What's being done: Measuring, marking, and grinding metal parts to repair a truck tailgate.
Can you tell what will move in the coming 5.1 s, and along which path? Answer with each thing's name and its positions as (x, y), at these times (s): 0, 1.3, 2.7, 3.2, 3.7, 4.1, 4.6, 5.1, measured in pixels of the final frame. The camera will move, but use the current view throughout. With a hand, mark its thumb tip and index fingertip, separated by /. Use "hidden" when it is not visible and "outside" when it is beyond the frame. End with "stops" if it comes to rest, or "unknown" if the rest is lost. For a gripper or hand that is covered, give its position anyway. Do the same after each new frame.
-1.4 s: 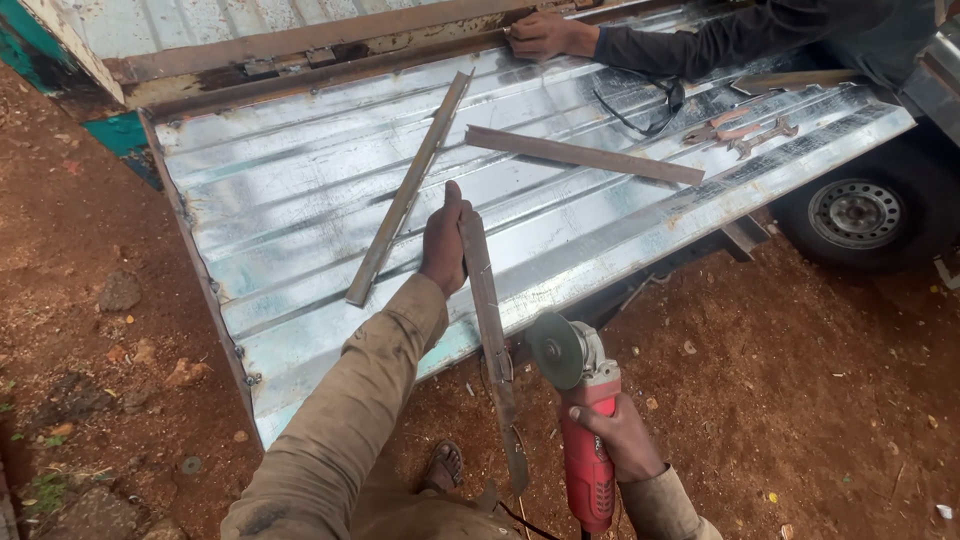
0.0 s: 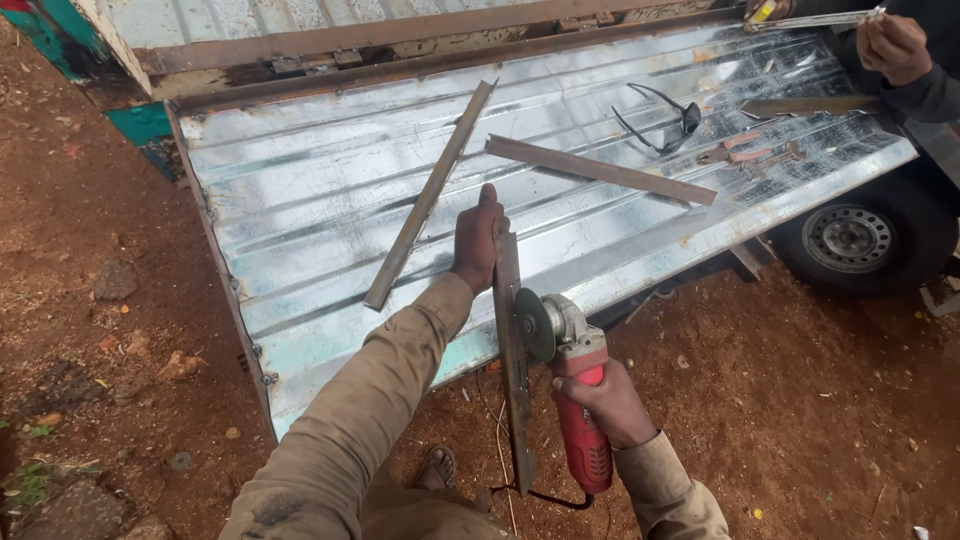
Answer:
left hand: (486, 185)/(488, 232) (490, 190)/(491, 234) (493, 193)/(495, 236) (498, 193)/(499, 234) (501, 192)/(501, 233) stops

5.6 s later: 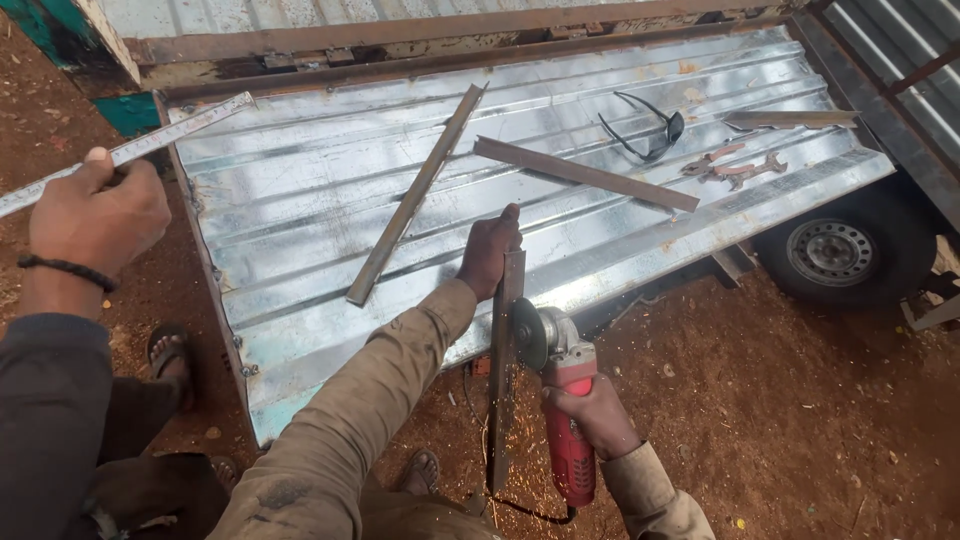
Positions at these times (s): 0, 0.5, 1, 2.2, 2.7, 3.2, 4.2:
red angle grinder: (567, 399) (569, 398) (569, 397) (574, 406) (568, 399) (568, 397) (691, 461)
notched angle iron bar: (502, 372) (506, 371) (504, 372) (503, 369) (508, 370) (503, 364) (475, 248)
left hand: (512, 205)/(508, 245) (513, 206)/(506, 248) (513, 206)/(508, 249) (511, 202)/(506, 245) (517, 204)/(512, 247) (515, 198)/(508, 240) (649, 517)/(662, 488)
right hand: (550, 393)/(549, 383) (551, 393)/(551, 380) (549, 394)/(550, 379) (556, 402)/(557, 390) (550, 391)/(550, 384) (553, 393)/(551, 383) (703, 451)/(664, 433)

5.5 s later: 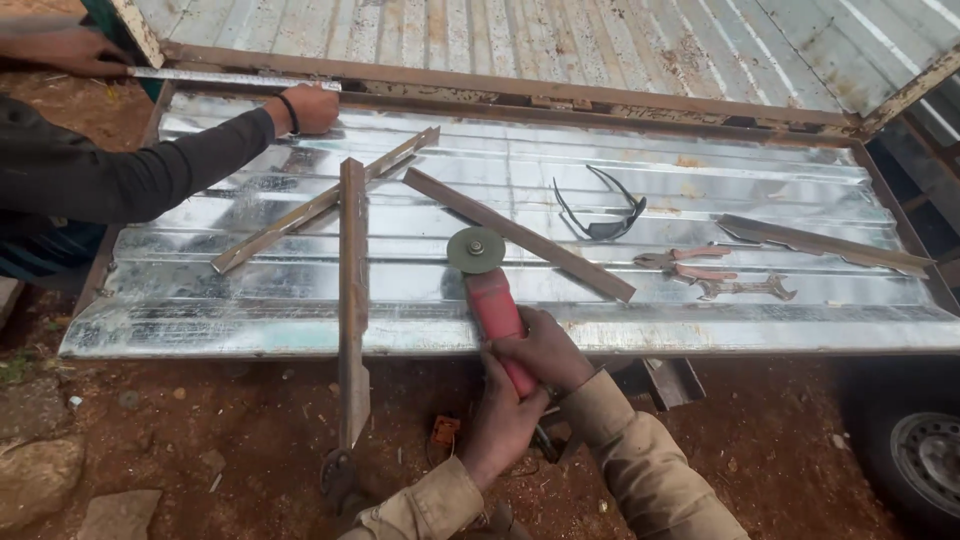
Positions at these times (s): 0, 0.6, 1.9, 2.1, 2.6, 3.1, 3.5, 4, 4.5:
red angle grinder: (497, 312) (465, 318) stops
notched angle iron bar: (353, 303) (353, 303) (280, 352) (285, 340) (280, 344) (267, 376) (281, 389) (282, 407) (310, 463)
pliers with pink handles: (681, 262) (681, 262) (373, 427) (300, 376) (275, 391) (297, 430) (368, 432) (336, 391) (357, 454)
left hand: (547, 382)/(488, 339) (431, 410)/(426, 384) (274, 434)/(284, 441) (269, 468)/(260, 462) (234, 484)/(229, 462) (177, 507)/(197, 506) (186, 523)/(193, 477) (176, 537)/(187, 504) outside
right hand: (491, 342)/(503, 311) (556, 299)/(563, 291) (398, 456)/(388, 440) (324, 404)/(332, 398) (299, 421)/(305, 413) (315, 459)/(323, 449) (378, 469)/(385, 454) (348, 426)/(355, 422) (366, 494)/(368, 483)

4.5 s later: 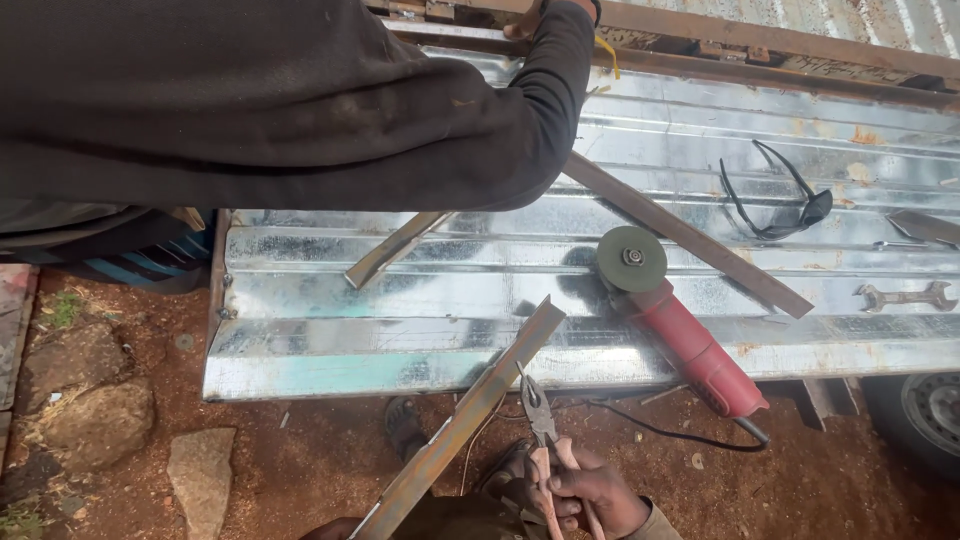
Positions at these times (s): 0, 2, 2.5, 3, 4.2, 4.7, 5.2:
notched angle iron bar: (458, 428) hidden hidden outside outside (946, 172) (949, 146)
notched angle iron bar: (929, 228) outside (842, 187) (851, 215) (881, 192) (857, 146) (867, 145)
pliers with pink handles: (546, 442) outside outside outside outside stops
right hand: (549, 478)/(541, 463) outside outside outside outside (938, 231)/(927, 214) (856, 198)/(842, 184)

